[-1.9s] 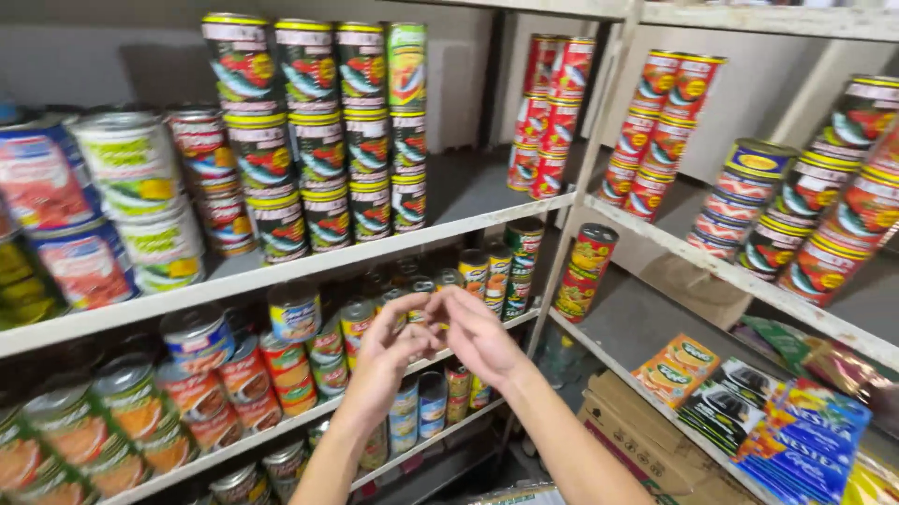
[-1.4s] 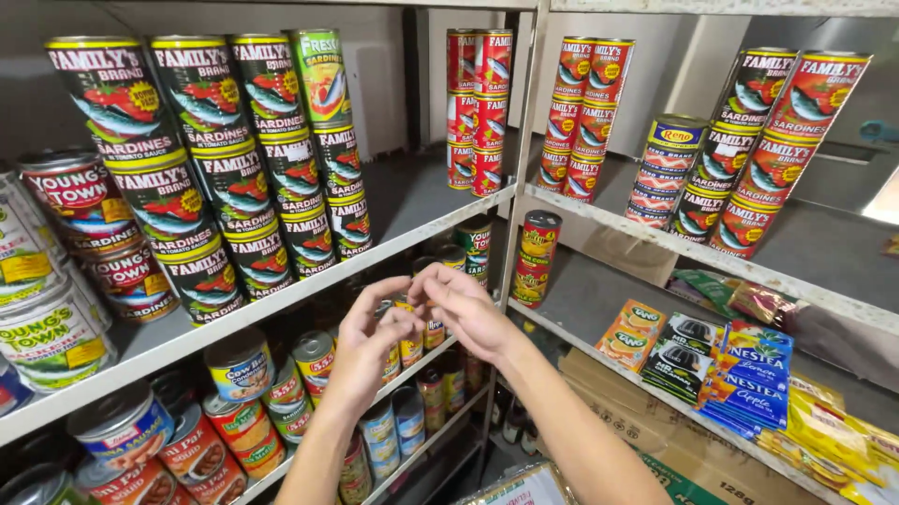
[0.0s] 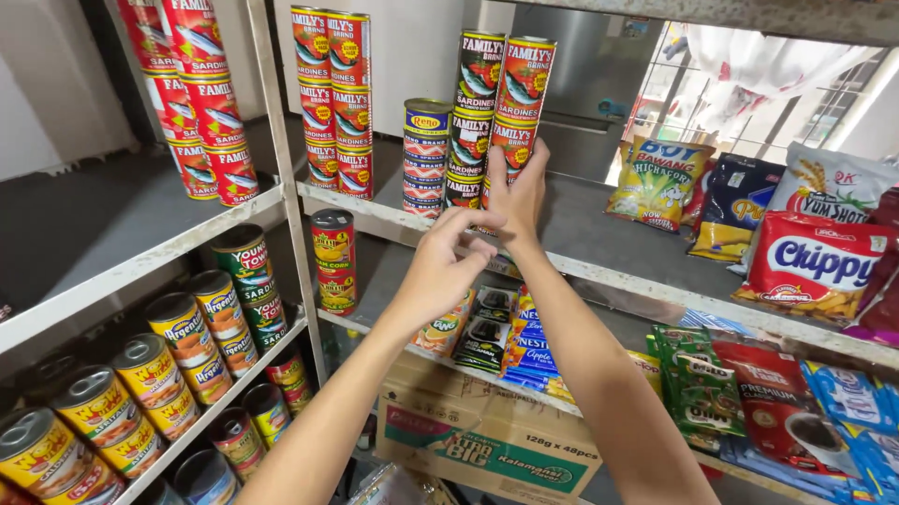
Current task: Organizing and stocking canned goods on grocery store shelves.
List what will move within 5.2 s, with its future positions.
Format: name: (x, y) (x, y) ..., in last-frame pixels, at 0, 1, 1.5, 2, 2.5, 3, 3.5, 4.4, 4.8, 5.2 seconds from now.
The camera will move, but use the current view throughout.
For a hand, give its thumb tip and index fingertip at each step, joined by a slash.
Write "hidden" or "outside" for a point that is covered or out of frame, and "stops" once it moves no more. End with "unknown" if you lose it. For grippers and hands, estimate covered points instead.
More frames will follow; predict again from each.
red Family's sardines can: (527, 79) (489, 132) (461, 221) (429, 293) (392, 412) outside outside outside outside outside
red Family's sardines can: (513, 144) (513, 144) (513, 144) (522, 145) (474, 361) outside outside outside outside outside
left hand: (486, 252)/(500, 223) (508, 150)/(493, 110) (461, 189)/(471, 191) (395, 256)/(431, 267) (360, 381)/(398, 386) outside outside outside outside outside
right hand: (495, 150)/(534, 134) (494, 177)/(517, 108) (534, 157)/(558, 125) (518, 158)/(533, 133) (493, 359)/(480, 335) outside outside outside outside outside

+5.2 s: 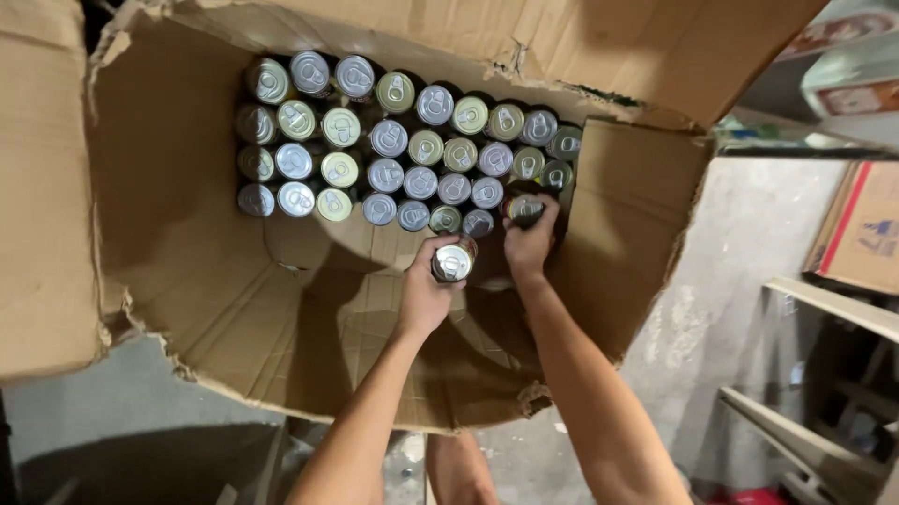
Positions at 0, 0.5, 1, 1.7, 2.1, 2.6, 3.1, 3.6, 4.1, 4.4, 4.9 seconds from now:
red Family's sardines can: (452, 261) (449, 256) (481, 278) (510, 231) (503, 230) (502, 235) (502, 235) (502, 235) (502, 235) (502, 235) hidden
open cardboard box: (400, 224) (400, 224) (400, 224) (400, 224) (400, 224) (400, 224) (381, 257) (406, 240) (282, 352) stops
left hand: (465, 282)/(456, 240) (463, 275)/(453, 238) (461, 289)/(486, 248) (468, 300)/(461, 263) (467, 302)/(459, 266) (459, 313)/(450, 276) (416, 325)/(411, 285) (341, 328)/(334, 291) (313, 358)/(327, 312) unknown
right hand: (510, 221)/(538, 195) (505, 212)/(539, 190) (501, 275)/(500, 266) (526, 238)/(537, 238) (519, 234)/(525, 231) (526, 283)/(526, 285) (509, 383)/(537, 387) (673, 304)/(674, 285) (540, 352)/(485, 336) unknown

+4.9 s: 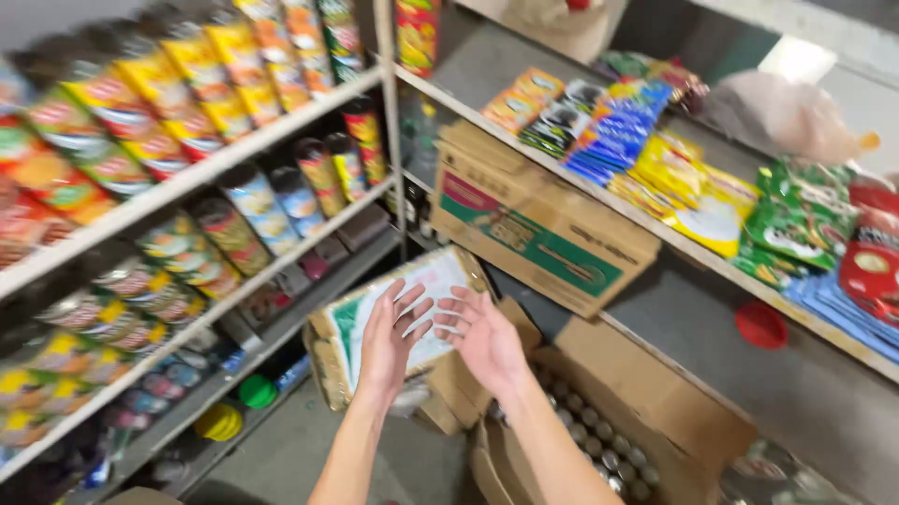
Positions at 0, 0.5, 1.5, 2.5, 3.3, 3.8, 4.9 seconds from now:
black Family's sardines can: hidden hidden outside outside outside outside (682, 289)
black Family's sardines can: hidden hidden outside outside outside outside (768, 340)
left hand: (384, 300)/(403, 283) (171, 228)/(208, 194) outside outside outside outside (664, 256)/(699, 292)
right hand: (487, 295)/(453, 295) (344, 184)/(300, 192) outside outside outside outside (851, 353)/(773, 307)

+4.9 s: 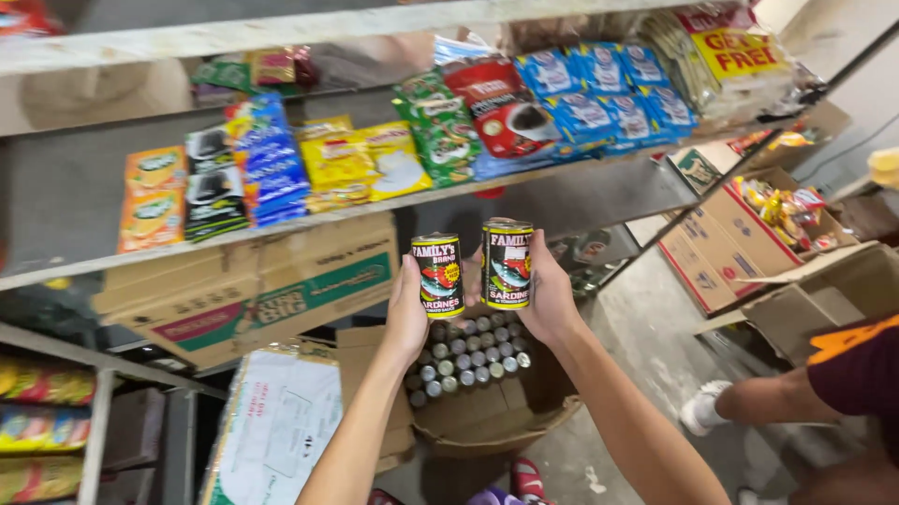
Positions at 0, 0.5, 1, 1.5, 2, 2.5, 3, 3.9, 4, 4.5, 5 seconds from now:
black Family's sardines can: (438, 275) (574, 279) (568, 314) (544, 347) (536, 362) (535, 372) (534, 370) (541, 354) (540, 352) (540, 359) (540, 361)
black Family's sardines can: (507, 264) (630, 253) (597, 303) (558, 337) (544, 336) (535, 335) stops
left hand: (405, 258)/(448, 255) (572, 277)/(556, 261) (580, 332)/(555, 306) (547, 358)/(540, 337) (546, 376)/(533, 361) (544, 385)/(533, 368) (545, 381)/(532, 365) (545, 369)/(530, 353) stops
right hand: (544, 229)/(490, 235) (627, 262)/(618, 231) (590, 323)/(593, 295) (558, 349)/(564, 335) (541, 351)/(545, 339) (529, 346)/(539, 333) (536, 347)/(548, 347) (534, 351)/(537, 353) (533, 350)/(536, 352) (539, 366)/(541, 365) (545, 369)/(548, 365)

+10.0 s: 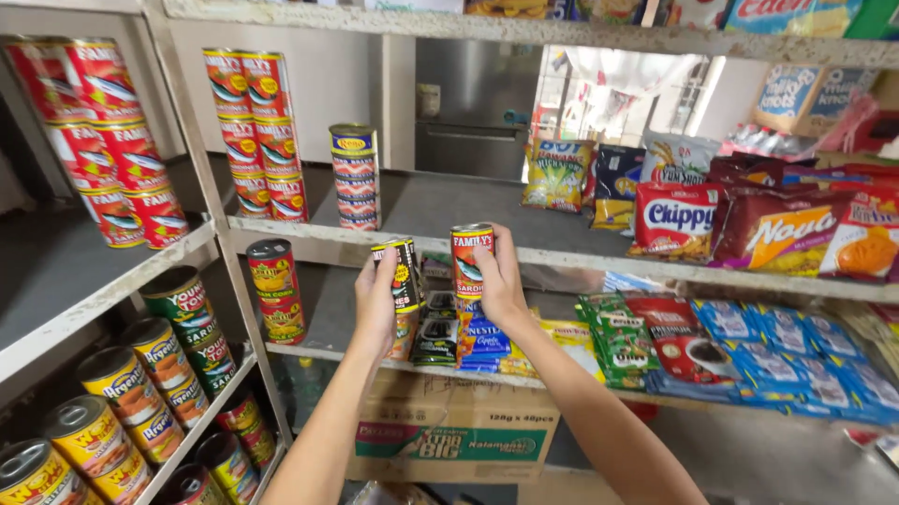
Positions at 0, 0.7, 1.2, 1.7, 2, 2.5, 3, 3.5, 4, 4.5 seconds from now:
red Family's sardines can: (473, 261) (639, 395) outside outside outside outside outside stops
black Family's sardines can: (398, 275) (542, 396) (688, 504) outside outside outside outside outside outside outside
left hand: (388, 251)/(392, 247) (532, 356)/(554, 366) (717, 475)/(719, 477) outside outside outside outside outside outside outside
right hand: (480, 246)/(480, 228) (666, 375)/(642, 365) (800, 503)/(779, 490) outside outside outside outside outside outside outside

